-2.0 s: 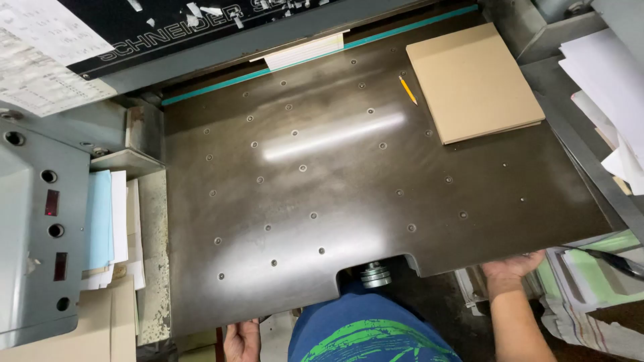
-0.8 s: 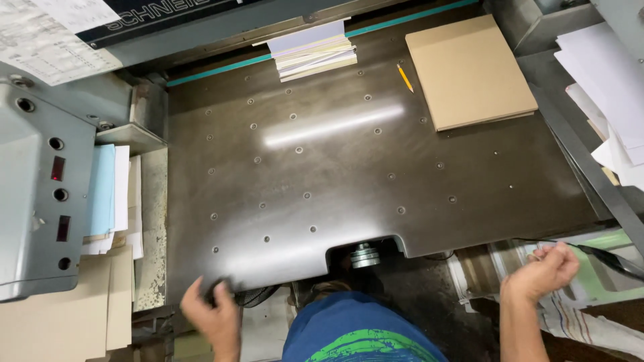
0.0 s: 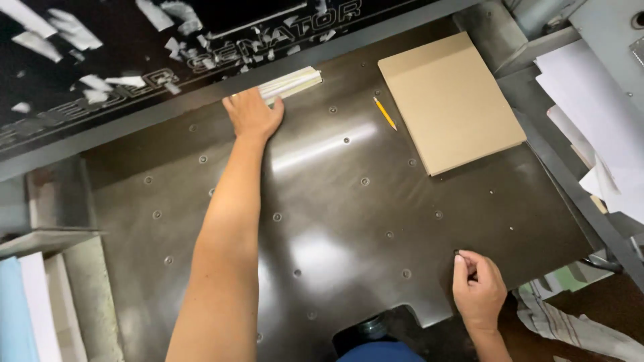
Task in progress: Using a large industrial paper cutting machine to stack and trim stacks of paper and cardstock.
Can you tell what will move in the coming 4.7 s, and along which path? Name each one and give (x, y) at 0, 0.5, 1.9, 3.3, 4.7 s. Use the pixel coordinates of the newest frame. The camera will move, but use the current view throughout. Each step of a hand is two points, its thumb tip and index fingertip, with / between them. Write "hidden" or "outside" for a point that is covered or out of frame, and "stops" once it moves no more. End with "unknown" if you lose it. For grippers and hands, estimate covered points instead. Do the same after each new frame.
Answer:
bunch of paper trimmings: (286, 85) (273, 101) outside hidden hidden
left hand: (280, 100)/(258, 81) (278, 113)/(262, 100) outside (302, 223)/(261, 215) (342, 214)/(313, 197)
right hand: (460, 258)/(463, 254) (456, 257)/(459, 254) (415, 191)/(405, 188) (390, 170)/(386, 148) (369, 146)/(361, 120)

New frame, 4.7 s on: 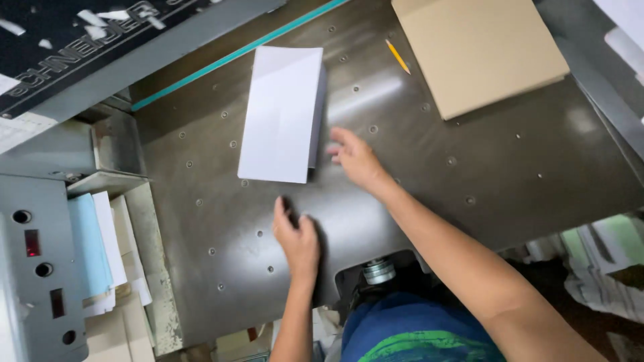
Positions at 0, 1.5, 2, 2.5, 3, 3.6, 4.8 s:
white rectangular cover sheet: (282, 114) (342, 107) (311, 50) hidden hidden hidden (275, 24)
paper block with brown card top: (288, 119) (339, 114) (312, 62) hidden hidden (282, 24) (282, 24)
left hand: (304, 217)/(279, 200) (247, 118)/(280, 115) (288, 92)/(277, 83) (286, 91)/(280, 84) (293, 75)/(284, 74) (307, 50)/(301, 59) (270, 285)/(268, 282)
right hand: (342, 154)/(337, 129) (362, 175)/(365, 160) (340, 65)/(342, 59) (333, 75)/(332, 70) (352, 128)/(354, 111) (476, 273)/(474, 264) (424, 252)/(425, 244)

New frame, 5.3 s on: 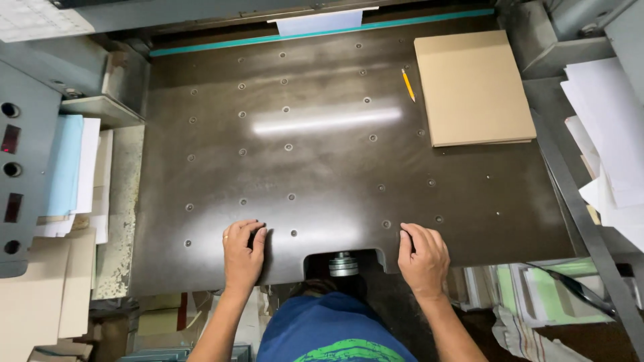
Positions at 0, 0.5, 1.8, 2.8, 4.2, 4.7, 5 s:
white rectangular cover sheet: (322, 14) hidden (346, 92) (444, 179) outside stops
paper block with brown card top: (320, 24) (320, 24) (337, 110) (345, 192) (466, 302) outside hidden
left hand: (264, 231)/(261, 227) (278, 100)/(263, 84) (286, 139)/(280, 139) (285, 217)/(281, 197) unknown
right hand: (403, 231)/(403, 224) (366, 156)/(369, 143) (370, 159)/(375, 138) (492, 223)/(496, 212) (463, 299)/(452, 296) outside outside

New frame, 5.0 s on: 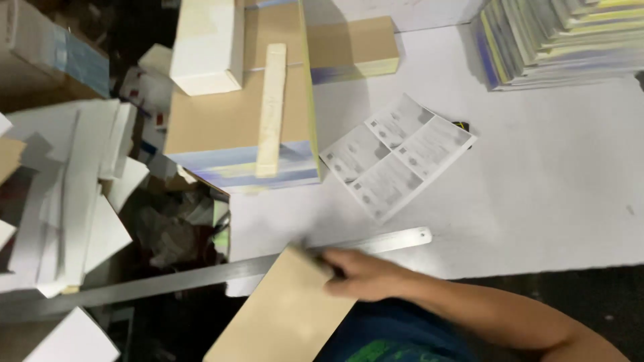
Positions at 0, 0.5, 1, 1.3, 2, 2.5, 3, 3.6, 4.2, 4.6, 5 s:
paper block with brown card top: (282, 314) (433, 134) outside outside outside (327, 3) outside outside stops
flat cream-colored stick: (271, 109) (271, 109) (271, 109) (271, 109) (271, 109) (271, 109) (271, 109) (271, 109) (258, 106) (273, 57) (347, 29)
right hand: (329, 293)/(314, 269) (461, 182)/(449, 176) (417, 39)/(408, 43) (397, 44)/(391, 53) (395, 59)/(391, 64) (394, 62)/(391, 68) (386, 53)/(384, 65) (425, 36)/(416, 46) (251, 159)/(234, 177) (274, 141)/(265, 154) (355, 85)/(348, 91)

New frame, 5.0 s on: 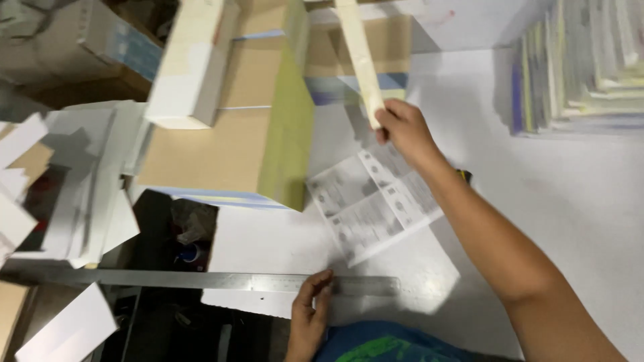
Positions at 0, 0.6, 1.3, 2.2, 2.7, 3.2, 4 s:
flat cream-colored stick: (359, 58) (366, 91) stops
black and yellow tape measure: (464, 177) (464, 177) (501, 192) (309, 32) (315, 28) hidden hidden
left hand: (326, 288)/(329, 273) (333, 284)/(335, 268) (335, 303)/(334, 285) unknown
right hand: (373, 109)/(366, 114) (500, 168)/(501, 127) (496, 199)/(533, 167) (310, 42)/(324, 18) (356, 25)/outside (437, 133)/(431, 134) outside

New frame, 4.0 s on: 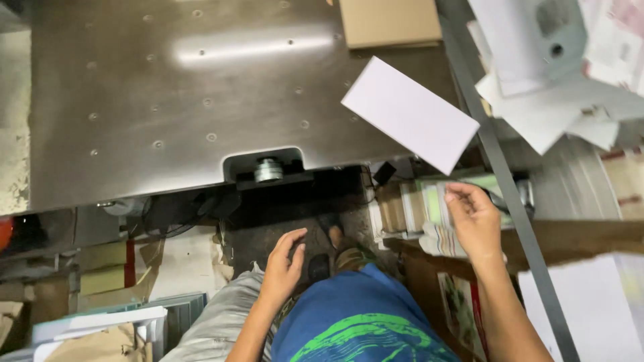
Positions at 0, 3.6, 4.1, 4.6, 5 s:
right hand: (447, 198)/(447, 189) (488, 281)/(496, 277) outside outside unknown

